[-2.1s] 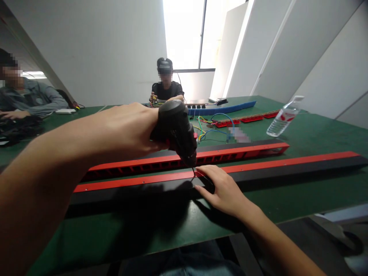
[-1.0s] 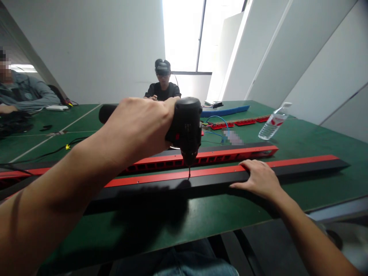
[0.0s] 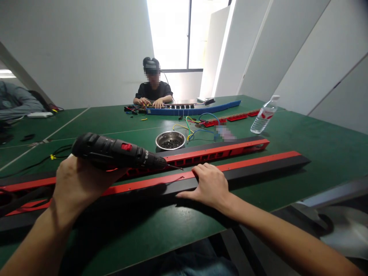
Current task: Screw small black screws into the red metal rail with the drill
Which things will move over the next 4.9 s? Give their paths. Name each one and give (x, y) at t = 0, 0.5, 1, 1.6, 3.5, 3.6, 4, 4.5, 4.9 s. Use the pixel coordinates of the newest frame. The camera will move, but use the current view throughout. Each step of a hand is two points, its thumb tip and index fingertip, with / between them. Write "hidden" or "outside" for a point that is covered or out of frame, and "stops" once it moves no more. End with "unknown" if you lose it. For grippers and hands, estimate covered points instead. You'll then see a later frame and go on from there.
black cordless drill: (112, 153) (121, 160) (117, 163) (133, 166) hidden (115, 162) (114, 163) (112, 165) (126, 168)
left hand: (125, 163)/(109, 163) (129, 169)/(111, 168) (128, 170)/(113, 168) (136, 172)/(123, 155) unknown
right hand: (177, 198)/(194, 177) (181, 198)/(194, 177) (196, 198)/(205, 178) (195, 197)/(206, 178) (193, 158)/(192, 175) (190, 155)/(189, 173) (185, 141)/(191, 153) (174, 141)/(176, 143) (176, 140)/(176, 142)

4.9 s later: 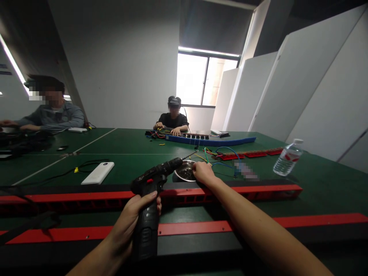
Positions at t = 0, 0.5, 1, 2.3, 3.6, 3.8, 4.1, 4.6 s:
black cordless drill: (149, 195) (150, 195) (150, 193) (150, 194) (163, 196) stops
small black screw: hidden hidden hidden (200, 155) (229, 185) stops
left hand: (159, 194)/(159, 195) (159, 194)/(161, 197) (158, 196)/(160, 196) (158, 197)/(161, 199) (171, 212)/(166, 209) stops
right hand: (195, 170)/(193, 172) (185, 177)/(188, 174) (188, 177)/(189, 177) (199, 159)/(199, 161) (229, 183)/(230, 189) (230, 182)/(230, 189) (230, 182)/(230, 188) (232, 185)/(231, 188)

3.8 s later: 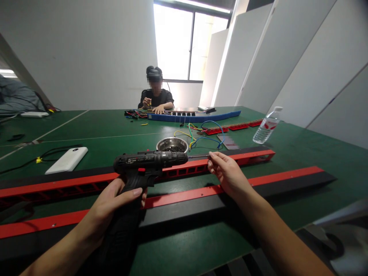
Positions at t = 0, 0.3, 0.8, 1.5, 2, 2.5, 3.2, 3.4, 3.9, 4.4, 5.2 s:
black cordless drill: (137, 175) (136, 176) (135, 174) (145, 157) (189, 133) (213, 131) (202, 133) (189, 143) (127, 166) (131, 179) (120, 182)
long red and black metal rail: (167, 205) (167, 205) (167, 205) (167, 205) (167, 205) (167, 205) (167, 205) (167, 205) (162, 205) (148, 205) (147, 206)
small black screw: (209, 156) (210, 156) (209, 156) (205, 194) (206, 200) (205, 204) (206, 205) hidden hidden hidden hidden
left hand: (146, 189)/(143, 188) (146, 188)/(142, 187) (144, 190)/(141, 186) (135, 180)/(148, 146) (176, 149)/(169, 135) (194, 135)/(190, 124) (190, 142)/(184, 131) (182, 154)/(175, 134) (140, 183)/(126, 194) (141, 184)/(139, 194) (133, 185)/(134, 192)
right hand: (209, 153)/(210, 159) (209, 153)/(210, 159) (210, 156)/(211, 159) (207, 204)/(202, 195) (200, 215)/(202, 189) (196, 217)/(200, 190) (241, 205)/(240, 176) (249, 200)/(252, 181) (240, 204)/(247, 183) (200, 216)/(212, 187) (189, 140)/(195, 155)

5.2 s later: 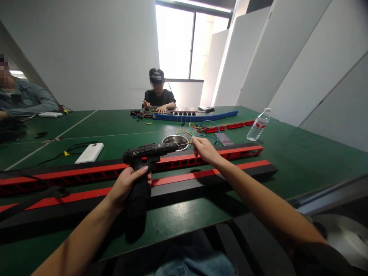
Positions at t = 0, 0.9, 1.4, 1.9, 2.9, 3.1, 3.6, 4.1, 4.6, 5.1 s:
left hand: (150, 168)/(150, 173) (144, 164)/(146, 167) (144, 164)/(146, 166) (147, 163)/(146, 168) (151, 168)/(149, 172) stops
right hand: (190, 136)/(195, 148) (175, 138)/(178, 140) (176, 148)/(177, 147) (175, 147)/(176, 146) (190, 145)/(189, 152) (193, 144)/(191, 151) (194, 144)/(196, 150) stops

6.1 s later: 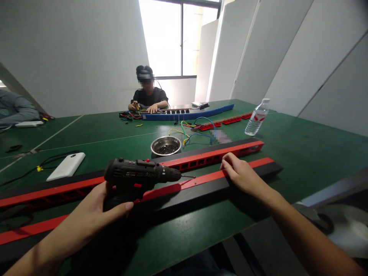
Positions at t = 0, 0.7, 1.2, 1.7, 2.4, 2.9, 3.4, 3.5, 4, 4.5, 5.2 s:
black cordless drill: (131, 180) (161, 141) (195, 134) (197, 135) (160, 159) (137, 173) (135, 173) (132, 174) (122, 177) stops
long red and black metal rail: (145, 203) (145, 203) (145, 203) (145, 203) (146, 204) (130, 211) (114, 213) stops
small black screw: (194, 178) (199, 186) (199, 189) (199, 190) hidden hidden hidden hidden hidden hidden hidden
left hand: (132, 203)/(134, 176) (156, 165)/(157, 153) (186, 129)/(175, 122) (183, 134)/(175, 126) unknown
right hand: (223, 162)/(224, 166) (241, 161)/(240, 166) (241, 162)/(239, 165) (246, 162)/(246, 165) (255, 158)/(253, 161) (220, 169)/(220, 172) (201, 171)/(201, 174) (197, 165)/(198, 169) (167, 143)/(170, 144) (169, 154)/(169, 151) (167, 145)/(170, 149)

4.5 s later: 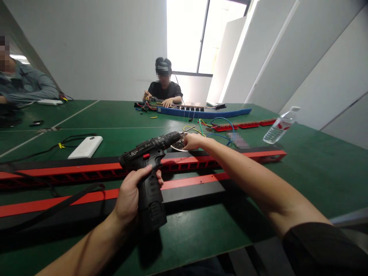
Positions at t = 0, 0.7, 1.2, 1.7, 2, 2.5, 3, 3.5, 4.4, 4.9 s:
black cordless drill: (147, 166) (147, 165) (148, 165) (152, 166) (155, 165) (156, 168) (157, 168) (157, 169) (152, 163) (171, 151)
small black screw: hidden hidden hidden (203, 142) (212, 139) (212, 143) (212, 144) (212, 145) (217, 145) (217, 161)
left hand: (154, 168)/(159, 170) (153, 168)/(160, 170) (153, 169)/(161, 171) (158, 171)/(165, 174) (165, 173)/(166, 175) (167, 175)/(166, 178) (169, 175)/(166, 178) (169, 177)/(166, 179) (166, 179)/(161, 174) unknown
right hand: (184, 150)/(184, 147) (184, 140)/(186, 145) (187, 138)/(190, 143) (201, 144)/(201, 148) (212, 139)/(208, 146) (213, 139)/(214, 151) (213, 140)/(213, 150) (213, 139)/(213, 151) (217, 136)/(217, 145) (211, 141)/(210, 149)

